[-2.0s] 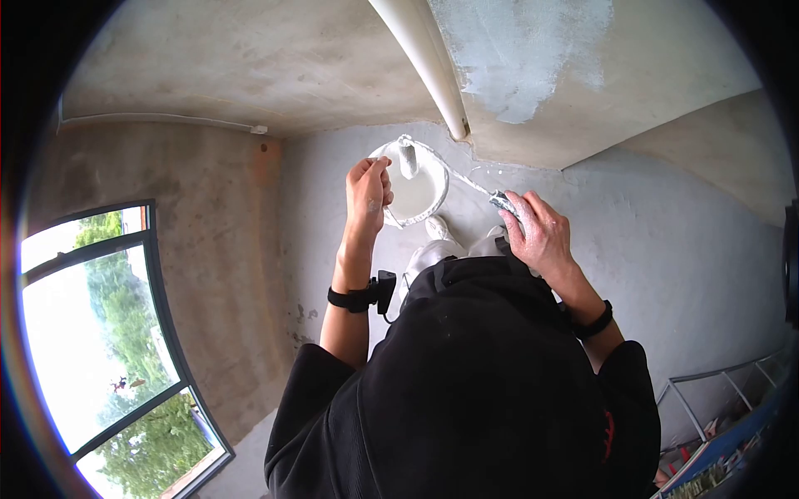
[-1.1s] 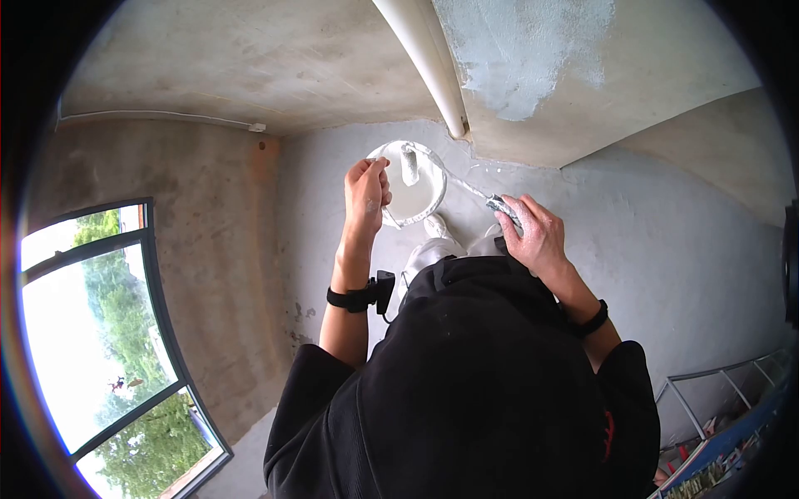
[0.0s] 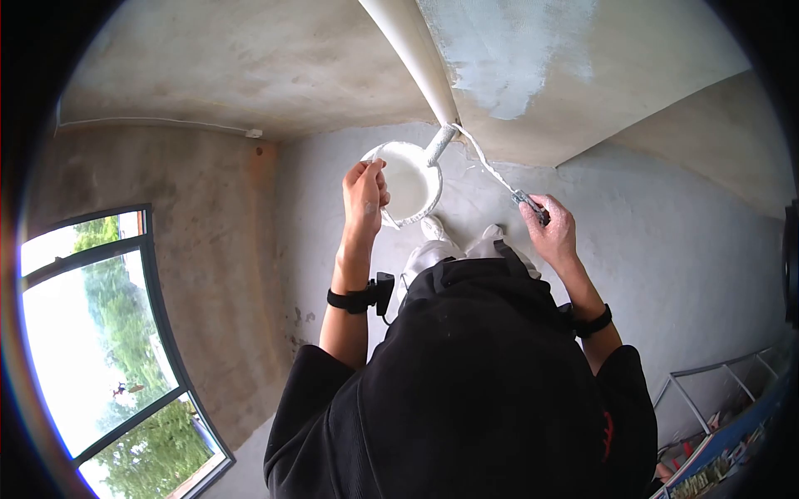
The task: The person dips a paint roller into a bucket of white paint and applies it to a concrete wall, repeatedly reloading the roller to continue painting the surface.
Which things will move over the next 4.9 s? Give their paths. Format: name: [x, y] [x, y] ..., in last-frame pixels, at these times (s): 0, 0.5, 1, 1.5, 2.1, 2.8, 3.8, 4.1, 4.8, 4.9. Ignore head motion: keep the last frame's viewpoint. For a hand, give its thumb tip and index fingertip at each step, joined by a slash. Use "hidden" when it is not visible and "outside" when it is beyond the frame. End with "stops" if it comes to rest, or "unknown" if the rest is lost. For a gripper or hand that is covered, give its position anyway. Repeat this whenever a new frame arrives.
white paint bucket: [401, 183] [405, 180] [393, 190] [385, 186] [379, 185] [385, 185] stops
small paint roller: [487, 167] [494, 166] [503, 163] [522, 149] [534, 145] [533, 141] [525, 138] [532, 137] [509, 145] [513, 144]
right hand: [526, 205]/[530, 201] [530, 208]/[534, 203] [531, 205]/[527, 211] [528, 181]/[527, 189] [537, 172]/[535, 176] [540, 173]/[532, 183] [531, 165]/[524, 173] [539, 167]/[531, 175] [512, 163]/[509, 175] [516, 164]/[512, 176]

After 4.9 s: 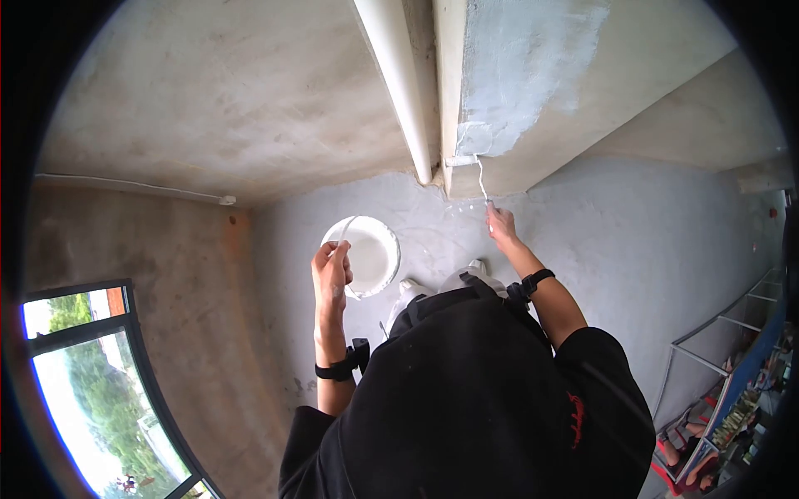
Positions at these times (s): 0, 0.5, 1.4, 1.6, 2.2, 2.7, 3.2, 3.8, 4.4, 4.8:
small paint roller: [481, 181] [491, 179] [516, 176] [511, 172] [513, 173] [522, 146] [507, 156] [498, 172] [488, 185] [476, 174]
right hand: [487, 202]/[485, 216] [500, 208]/[494, 221] [523, 222]/[511, 232] [520, 216]/[510, 225] [521, 214]/[513, 223] [528, 209]/[517, 213] [514, 206]/[505, 214] [504, 206]/[503, 220] [494, 207]/[494, 222] [483, 201]/[481, 216]

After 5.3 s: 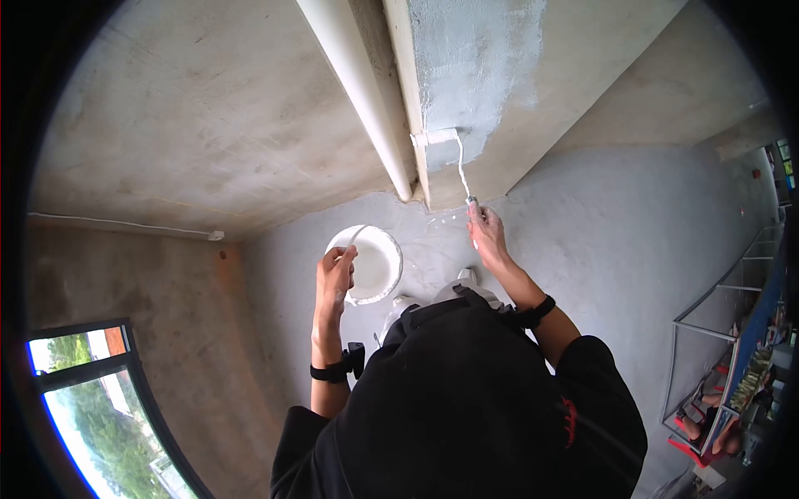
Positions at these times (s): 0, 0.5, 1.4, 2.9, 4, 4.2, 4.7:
small paint roller: [461, 168] [469, 150] [474, 144] [476, 158] [487, 131] [488, 123] [509, 65]
right hand: [473, 203]/[469, 220] [482, 197]/[474, 207] [486, 201]/[475, 208] [485, 221]/[475, 227] [496, 198]/[485, 200] [498, 196]/[486, 194] [521, 144]/[501, 140]

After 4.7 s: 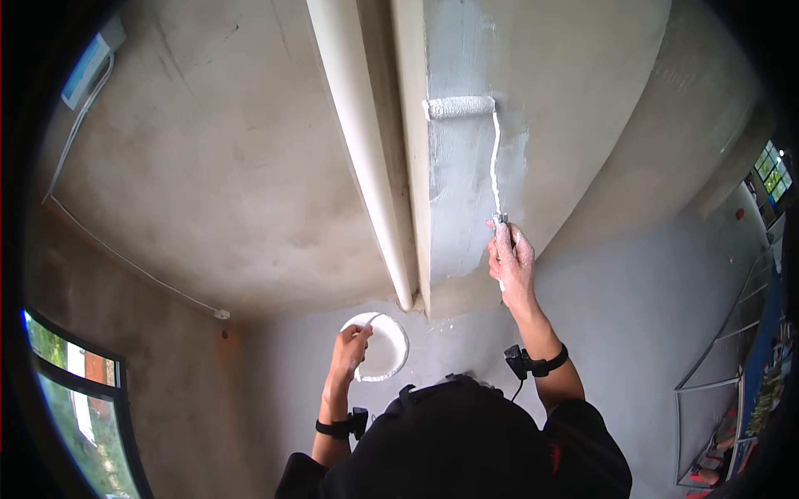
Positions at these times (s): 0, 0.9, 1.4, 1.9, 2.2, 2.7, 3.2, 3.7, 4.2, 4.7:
small paint roller: [493, 168] [524, 77] [500, 162] [531, 150] [546, 109] [577, 123] [540, 135] [538, 130] [537, 107] [507, 181]
right hand: [504, 224]/[490, 225] [526, 169]/[512, 178] [503, 219]/[492, 225] [530, 207]/[516, 211] [545, 171]/[528, 175] [560, 189]/[565, 183] [532, 194]/[545, 189] [529, 191]/[522, 188] [540, 165]/[523, 163] [507, 227]/[495, 234]

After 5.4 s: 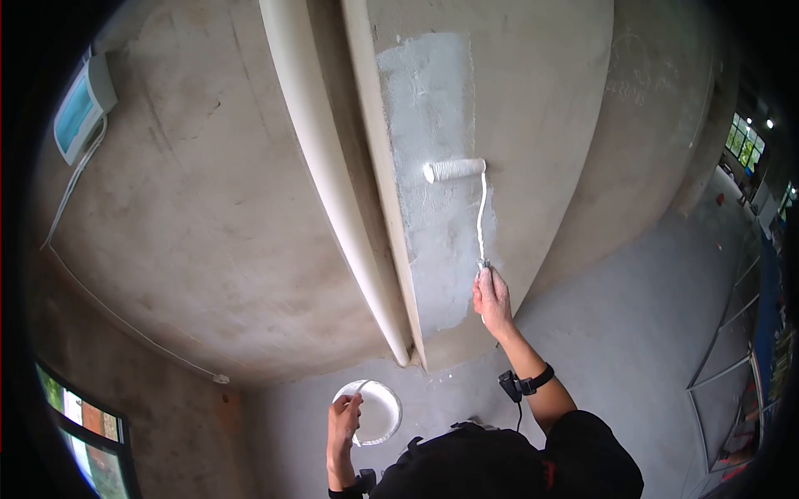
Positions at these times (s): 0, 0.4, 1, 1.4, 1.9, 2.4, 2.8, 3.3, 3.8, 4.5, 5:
white paint bucket: [367, 412] [368, 416] [370, 420] [367, 419] [363, 418] [359, 418] [358, 417] [351, 419] [353, 420] stops
small paint roller: [481, 220] [498, 131] [470, 119] [463, 196] [461, 130] [449, 150] [447, 215] [430, 46] [441, 146] [448, 256] [444, 100]
right hand: [486, 270]/[479, 286] [505, 193]/[494, 213] [482, 192]/[472, 217] [473, 254]/[467, 271] [475, 198]/[470, 221] [462, 221]/[457, 244] [453, 277]/[450, 295] [446, 121]/[438, 154] [454, 212]/[450, 239] [459, 304]/[456, 327] [454, 164]/[450, 204]

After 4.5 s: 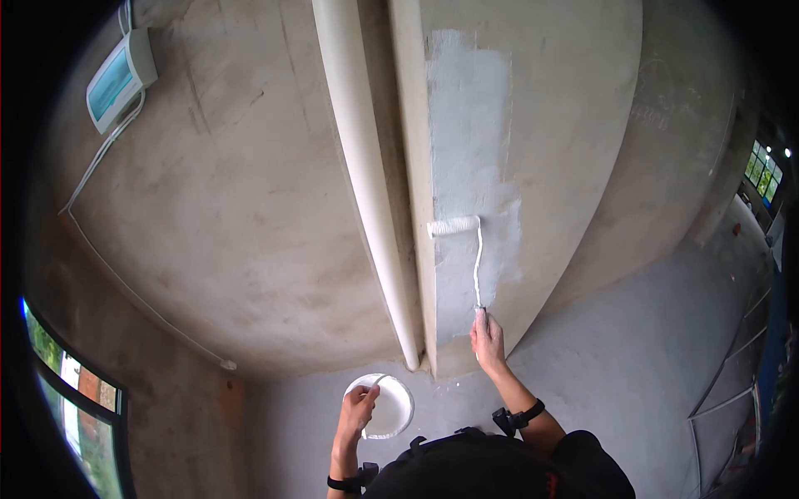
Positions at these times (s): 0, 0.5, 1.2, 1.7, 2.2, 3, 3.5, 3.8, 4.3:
small paint roller: [476, 269] [490, 147] [471, 281] [461, 329] [464, 299] [466, 305] [461, 342] [461, 346] [456, 329]
right hand: [481, 311]/[476, 329] [492, 199]/[485, 229] [474, 315]/[472, 330] [466, 354]/[466, 365] [465, 330]/[463, 345] [468, 334]/[467, 346] [465, 363]/[467, 376] [465, 367]/[468, 380] [459, 356]/[459, 369]

